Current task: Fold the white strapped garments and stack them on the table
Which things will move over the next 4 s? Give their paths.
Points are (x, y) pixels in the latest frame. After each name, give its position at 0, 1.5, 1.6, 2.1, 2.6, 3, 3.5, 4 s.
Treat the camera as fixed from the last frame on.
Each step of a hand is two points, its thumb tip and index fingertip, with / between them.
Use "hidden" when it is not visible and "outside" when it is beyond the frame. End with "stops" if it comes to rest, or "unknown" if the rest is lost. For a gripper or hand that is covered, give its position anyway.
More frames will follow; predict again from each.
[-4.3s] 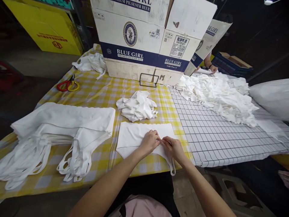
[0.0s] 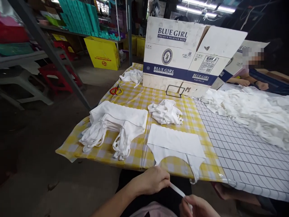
left hand: (170, 185)/(172, 185) (162, 172)/(169, 164) (162, 172)/(170, 167) (166, 162)/(165, 164) (164, 148)/(165, 146) (165, 144)/(165, 145) stops
right hand: (185, 193)/(191, 214) (172, 170)/(171, 184) (169, 172)/(169, 187) (166, 163)/(168, 164) (167, 147)/(167, 150) (169, 144)/(168, 147) stops

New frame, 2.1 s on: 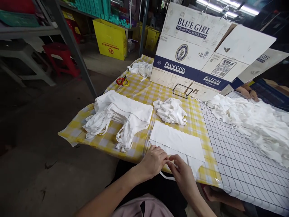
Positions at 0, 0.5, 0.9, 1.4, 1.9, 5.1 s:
white strapped camisole top: (177, 145) (177, 144) (177, 142) (178, 142) (178, 141) (26, 96)
left hand: (168, 161)/(167, 162) (166, 146)/(168, 144) (168, 142)/(168, 143) (169, 141)/(168, 143) (168, 142)/(168, 143) outside
right hand: (168, 162)/(170, 162) (170, 145)/(169, 148) (172, 143)/(170, 146) (173, 142)/(172, 146) (172, 141)/(171, 145) (141, 115)/(143, 118)

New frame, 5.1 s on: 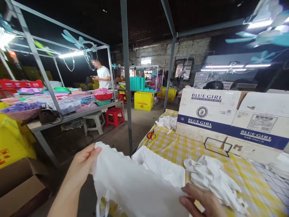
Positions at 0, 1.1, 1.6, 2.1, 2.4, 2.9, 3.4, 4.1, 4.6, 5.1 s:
white strapped camisole top: (135, 184) (163, 168) (166, 170) stops
white strapped camisole top: hidden hidden hidden (213, 174) (213, 174) (265, 186) outside outside outside outside
left hand: (103, 149)/(105, 147) (144, 145)/(143, 146) (153, 158)/(152, 150) (175, 171)/(177, 158) (224, 205)/(226, 190) (271, 201)/(251, 179) (254, 208)/(253, 210) (216, 165)/(219, 159) outside outside
right hand: (181, 190)/(183, 194) (183, 168)/(184, 173) (177, 180)/(173, 169) (233, 188)/(231, 179) (231, 182)/(220, 172) (275, 173)/(267, 169) outside outside outside outside

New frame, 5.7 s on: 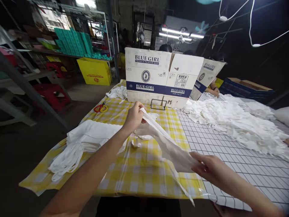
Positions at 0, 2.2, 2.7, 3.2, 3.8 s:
white strapped camisole top: (166, 142) (193, 126) (208, 154) (157, 161) (156, 154)
left hand: (141, 113)/(144, 110) (115, 109)/(118, 114) (58, 123)/(67, 122) (129, 142)/(127, 146) (136, 143)/(136, 137)

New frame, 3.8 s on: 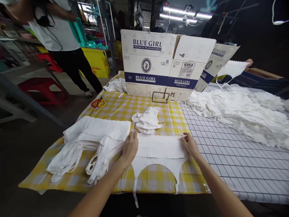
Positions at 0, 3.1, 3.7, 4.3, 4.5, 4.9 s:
left hand: (137, 140)/(137, 133) (193, 192)/(198, 182) (189, 180)/(193, 184) (187, 175)/(190, 181) stops
right hand: (182, 139)/(183, 136) (226, 191)/(220, 201) (232, 167)/(228, 161) (204, 171)/(202, 175) (193, 171)/(189, 181) (201, 164)/(197, 165)

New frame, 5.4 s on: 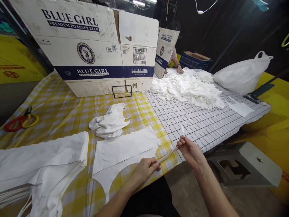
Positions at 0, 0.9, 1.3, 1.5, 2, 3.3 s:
left hand: (159, 163)/(161, 170) (157, 163)/(159, 154) (155, 159)/(159, 154) (153, 160)/(157, 162) (145, 152)/(148, 153) (145, 147)/(146, 149)
right hand: (184, 136)/(183, 138) (178, 141)/(177, 146) (157, 152)/(161, 160) (155, 154)/(158, 163) (153, 153)/(155, 159) (150, 145)/(152, 150)

